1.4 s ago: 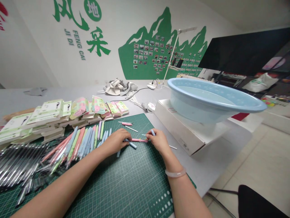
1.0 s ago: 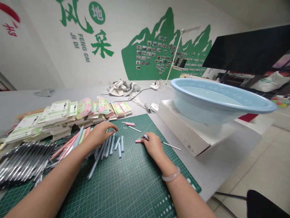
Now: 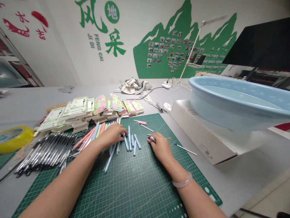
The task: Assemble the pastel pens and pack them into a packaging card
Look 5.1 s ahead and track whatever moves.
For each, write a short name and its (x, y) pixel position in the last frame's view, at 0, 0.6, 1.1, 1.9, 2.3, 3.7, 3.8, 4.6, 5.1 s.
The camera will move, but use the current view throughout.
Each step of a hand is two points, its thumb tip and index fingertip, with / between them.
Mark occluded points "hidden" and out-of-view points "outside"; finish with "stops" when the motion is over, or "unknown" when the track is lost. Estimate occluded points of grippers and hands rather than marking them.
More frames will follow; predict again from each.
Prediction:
light blue pen body: (110, 157) (110, 157) (110, 157) (111, 156) (128, 153) (114, 150) (114, 149) (130, 140) (129, 142)
light blue pen cap: (152, 139) (144, 145) (142, 145) (132, 147) (138, 141) (128, 144) (124, 144) (130, 145) (136, 146)
left hand: (123, 138)/(126, 136) (121, 133)/(126, 131) (112, 143)/(115, 145) (105, 175)/(109, 173) (124, 175)/(132, 169) (112, 167)/(115, 166) (111, 164)/(114, 163) (119, 159)/(123, 150) (125, 166)/(128, 162)
right hand: (150, 139)/(148, 140) (143, 146)/(138, 142) (141, 148)/(137, 144) (125, 150)/(126, 154) (130, 141)/(129, 146) (127, 147)/(126, 146) (124, 147)/(123, 145) (125, 150)/(128, 151) (127, 145)/(129, 149)

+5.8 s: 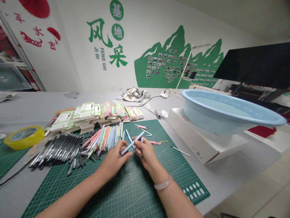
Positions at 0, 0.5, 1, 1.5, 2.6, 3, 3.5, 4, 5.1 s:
light blue pen body: (131, 144) (136, 144) (132, 144) (128, 149) (134, 146) (135, 146) (132, 147) (130, 149) (130, 151)
light blue pen cap: (142, 140) (146, 139) (140, 145) (135, 149) (142, 140) stops
left hand: (131, 153)/(130, 149) (130, 151)/(129, 158) (131, 145)/(132, 152) (130, 147)/(130, 154) (133, 133)/(129, 138) (133, 132)/(128, 136) (131, 134)/(125, 137) (129, 134)/(123, 138) (124, 129)/(119, 134)
right hand: (136, 139)/(135, 139) (140, 136)/(138, 139) (141, 137)/(136, 138) (134, 144)/(135, 140) (133, 144)/(132, 147) (135, 140)/(133, 142) (134, 142)/(130, 146) (132, 144)/(129, 144) (129, 149)/(127, 146)

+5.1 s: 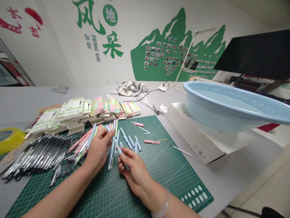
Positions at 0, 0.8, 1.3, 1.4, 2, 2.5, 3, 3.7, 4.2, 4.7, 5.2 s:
light blue pen body: (122, 157) (144, 146) (140, 147) (139, 146) (149, 148) (151, 147) (155, 146) (147, 153) (149, 153) (149, 154) (156, 148)
white pen refill: (116, 144) (137, 136) (135, 141) (130, 137) (130, 160) (126, 163) stops
left hand: (115, 131)/(109, 137) (129, 154)/(124, 156) (134, 136)/(135, 136) (130, 133)/(131, 134) (135, 147)/(133, 150) (132, 151)/(130, 147) (144, 150)/(143, 149) (144, 147)/(143, 149) (136, 138)/(135, 138) (133, 135)/(133, 134) (128, 133)/(130, 133)
right hand: (121, 156)/(120, 150) (140, 143)/(138, 139) (140, 147)/(137, 143) (141, 148)/(138, 144) (149, 151)/(147, 146) (154, 143)/(155, 144) (158, 141)/(160, 144) (146, 148)/(145, 144) (145, 147)/(147, 148) (145, 147)/(147, 148) (153, 140)/(153, 142)

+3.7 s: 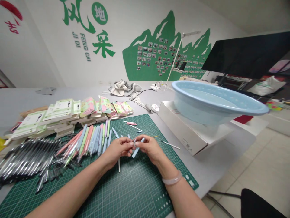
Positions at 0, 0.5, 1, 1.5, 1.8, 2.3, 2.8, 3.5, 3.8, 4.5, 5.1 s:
light blue pen body: (138, 149) (141, 150) (141, 151) (148, 145) (148, 144) (150, 143) (155, 141) (145, 145) (142, 148) stops
left hand: (135, 144)/(134, 146) (128, 136)/(127, 136) (125, 133)/(126, 133) (121, 132)/(123, 132) (123, 134)/(125, 133) (110, 132)/(113, 132) (133, 129)/(134, 129) (139, 136)/(139, 137) (123, 136)/(124, 137) (117, 141)/(121, 141) (125, 136)/(127, 137)
right hand: (136, 144)/(136, 141) (137, 144)/(139, 145) (137, 144)/(139, 145) (144, 137)/(145, 139) (146, 137)/(145, 138) (147, 136)/(146, 137) (152, 134)/(150, 134) (142, 136)/(142, 138) (138, 139)/(140, 140) (138, 141)/(140, 142) (137, 141)/(140, 143)

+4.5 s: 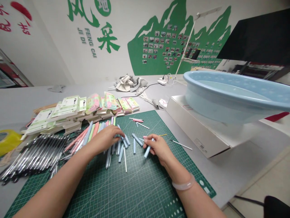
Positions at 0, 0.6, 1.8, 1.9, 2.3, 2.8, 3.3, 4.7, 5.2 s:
light blue pen body: (148, 150) (148, 149) (147, 146) (147, 146) (147, 147) (146, 147) (144, 144) (147, 137) (142, 139)
left hand: (122, 139)/(127, 139) (131, 134)/(132, 135) (137, 135)/(138, 135) (137, 135)/(138, 135) (137, 136)/(139, 136) (141, 137)/(141, 135) (137, 134)/(137, 134) (128, 138)/(130, 137) (132, 138)/(134, 136)
right hand: (144, 140)/(147, 142) (144, 140)/(146, 142) (146, 136)/(146, 137) (146, 136)/(146, 137) (145, 137)/(145, 139) (145, 136)/(145, 138) (146, 135)/(145, 136) (148, 137)/(150, 134) (144, 140)/(146, 138)

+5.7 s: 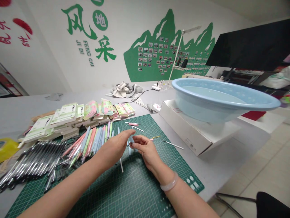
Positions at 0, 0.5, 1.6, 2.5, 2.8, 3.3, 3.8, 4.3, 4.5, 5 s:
light blue pen body: (132, 141) (143, 135) (137, 137) (131, 144) (132, 145) (135, 146) (142, 143) (141, 144) (141, 145) (141, 146)
white pen refill: (121, 164) (121, 164) (127, 128) (128, 133) (129, 131) (132, 132) (137, 131) (136, 129) (136, 132) (136, 133)
left hand: (126, 140)/(135, 131) (116, 137)/(118, 139) (125, 127)/(126, 127) (131, 132)/(130, 130) (132, 132)/(129, 130) (132, 123)/(137, 125) (162, 137)/(163, 137) (142, 121)/(143, 117) (132, 120)/(132, 119) (131, 120)/(131, 119)
right hand: (133, 145)/(134, 139) (143, 136)/(143, 131) (137, 140)/(137, 137) (131, 146)/(131, 143) (132, 144)/(132, 142) (135, 143)/(132, 137) (142, 140)/(138, 134) (140, 138)/(138, 134) (139, 138)/(137, 136) (139, 137)/(136, 136)

